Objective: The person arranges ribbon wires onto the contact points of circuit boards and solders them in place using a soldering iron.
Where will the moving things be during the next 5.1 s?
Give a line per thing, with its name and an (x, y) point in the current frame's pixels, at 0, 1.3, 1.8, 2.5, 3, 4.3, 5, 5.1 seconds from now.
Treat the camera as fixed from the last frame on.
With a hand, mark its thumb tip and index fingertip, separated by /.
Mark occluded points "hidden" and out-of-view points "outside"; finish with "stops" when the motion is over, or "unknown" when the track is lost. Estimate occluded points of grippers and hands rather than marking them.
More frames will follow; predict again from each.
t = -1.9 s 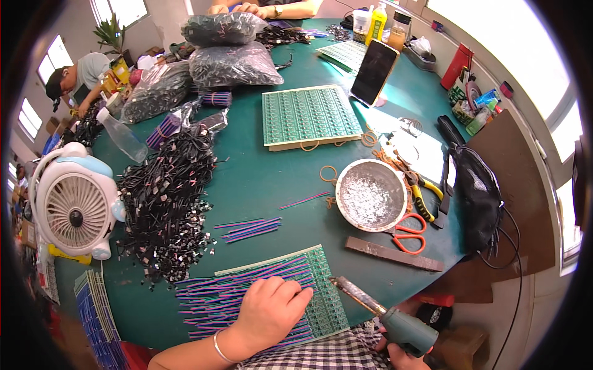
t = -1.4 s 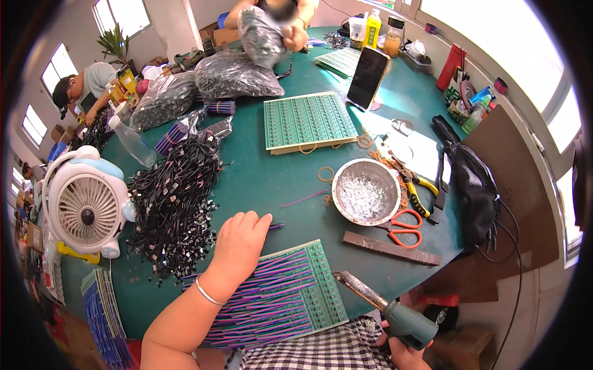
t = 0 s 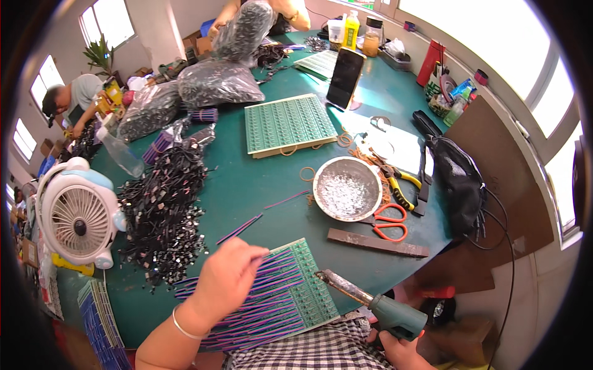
green-handled soldering iron: (387, 310) (374, 329) (374, 329) (372, 329) (373, 331) (385, 323) (380, 331) (379, 331)
handful of blue-purple ribbon wires: (263, 256) (298, 306) (299, 306) (300, 306) (300, 308) (294, 296) (300, 307) (301, 307)
left hand: (257, 262)/(261, 247) (291, 302)/(298, 292) (291, 302)/(298, 292) (292, 302)/(298, 293) (291, 303)/(297, 295) (284, 304)/(290, 294) (291, 310)/(299, 298) (290, 309)/(298, 298)
right hand: (382, 332)/(385, 311) (368, 346)/(378, 324) (368, 348)/(382, 324) (368, 348)/(381, 322) (368, 348)/(381, 323) (374, 343)/(380, 324) (373, 351)/(386, 327) (372, 352)/(386, 328)

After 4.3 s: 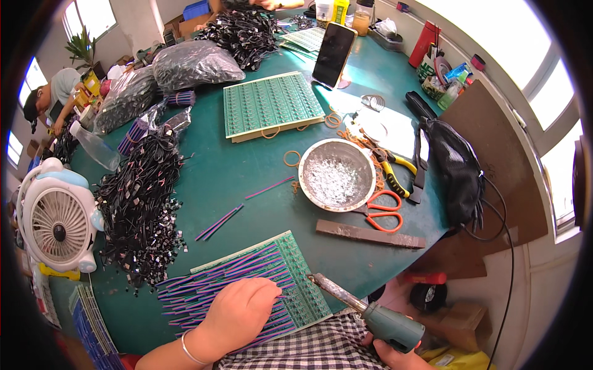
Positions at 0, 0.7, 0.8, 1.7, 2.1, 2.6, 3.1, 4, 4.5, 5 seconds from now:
green-handled soldering iron: (380, 318) (375, 327) (374, 327) (374, 327) (374, 328) (370, 329) (370, 329) (372, 332) (380, 330) (382, 327)
handful of blue-purple ribbon wires: (282, 293) (290, 303) (290, 303) (292, 305) stops
left hand: (271, 302)/(278, 292) (279, 306)/(288, 294) (279, 306)/(287, 294) (285, 301)/(288, 292) (279, 307)/(286, 295) (279, 306)/(287, 297) (281, 305)/(288, 294) (282, 304)/(288, 295) (282, 305)/(287, 296) (275, 315)/(285, 307)

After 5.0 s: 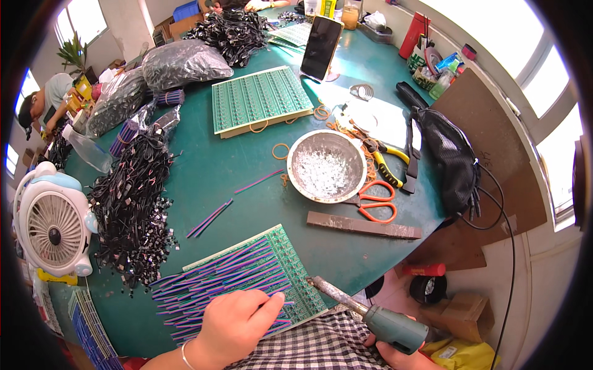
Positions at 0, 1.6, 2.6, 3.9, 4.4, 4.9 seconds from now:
green-handled soldering iron: (381, 321) (372, 329) (385, 326) (375, 335) stops
left hand: (269, 312)/(278, 303) (279, 306)/(286, 298) (280, 306)/(286, 296) (283, 313)/(289, 302) stops
right hand: (371, 340)/(374, 321) (367, 348)/(380, 322) (369, 346)/(376, 325) (373, 354)/(383, 328) stops

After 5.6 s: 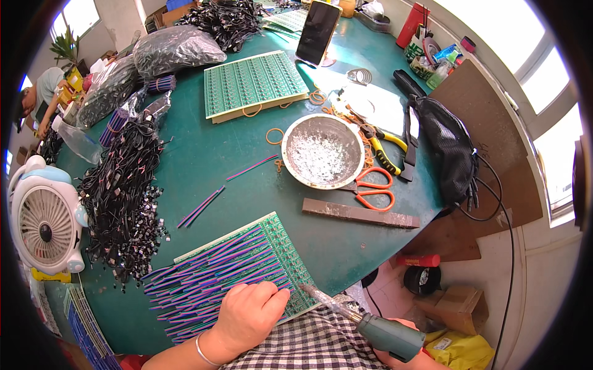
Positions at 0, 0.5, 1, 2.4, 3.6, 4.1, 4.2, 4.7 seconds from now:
green-handled soldering iron: (374, 329) (382, 326) (389, 301) (374, 329) stops
small bunch of blue-purple ribbon wires: (201, 207) (201, 207) (215, 197) hidden hidden hidden hidden hidden
left hand: (281, 304)/(284, 294) (279, 303)/(283, 292) (219, 210)/(211, 204) (281, 308)/(287, 297) stops
right hand: (370, 347)/(374, 324) (369, 343)/(376, 321) (371, 321)/(379, 303) (371, 347)/(380, 323) (368, 349)/(379, 323) (371, 350)/(377, 328) (371, 350)/(377, 327) (371, 351)/(380, 325)

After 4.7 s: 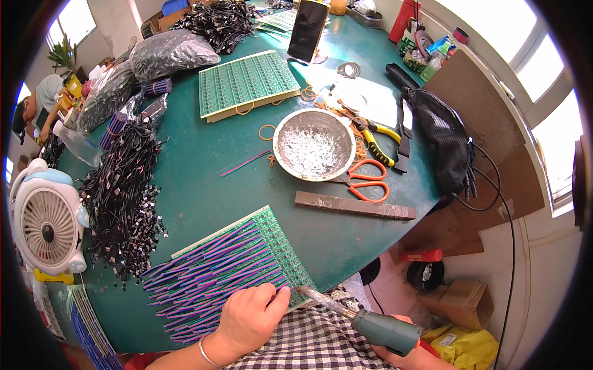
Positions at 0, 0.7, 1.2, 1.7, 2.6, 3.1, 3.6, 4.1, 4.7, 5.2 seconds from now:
green-handled soldering iron: (370, 325) (377, 325) (381, 319) (378, 330) (372, 330) (372, 330) (374, 329) (376, 330) (376, 328) (389, 315)
left hand: (279, 303)/(284, 294) (280, 303)/(285, 294) (209, 301)/(209, 292) (281, 309)/(288, 301) (281, 307)/(288, 301) (281, 308)/(289, 300) (280, 309)/(288, 301) (282, 308)/(290, 300) stops
right hand: (370, 346)/(379, 320) (371, 342)/(374, 322) (375, 340)/(386, 317) (376, 347)/(381, 326) (371, 349)/(379, 323) (372, 350)/(379, 323) (372, 346)/(375, 321) (374, 347)/(378, 326) (376, 344)/(381, 322) (383, 334)/(381, 313)

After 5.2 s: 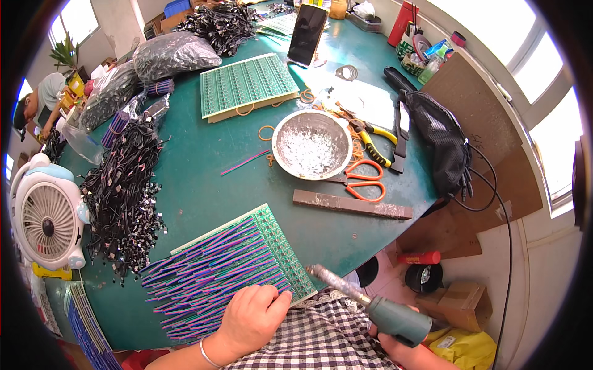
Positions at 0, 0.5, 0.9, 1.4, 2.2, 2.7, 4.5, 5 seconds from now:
green-handled soldering iron: (384, 314) (401, 199) (398, 198) (400, 192) (356, 213) (280, 275) (386, 197) (299, 285)
single purple ribbon wire: (246, 162) (246, 162) (267, 164) (257, 162) stops
rubber-banded bundle of ribbon wires: (116, 129) (116, 129) (116, 129) (119, 129) (246, 265) (272, 296) (277, 280) (296, 300)
left hand: (281, 307)/(288, 296) (240, 238)/(236, 229) (267, 170)/(262, 166) (117, 135)/(108, 117) (227, 251)/(266, 251) (295, 298)/(294, 278) (301, 309)/(307, 261) (318, 309)/(311, 282)
right hand: (378, 333)/(375, 312) (396, 231)/(397, 208) (386, 229)/(378, 215) (392, 220)/(380, 204) (322, 262)/(327, 230) (286, 309)/(298, 247) (356, 227)/(355, 218) (305, 316)/(311, 269)

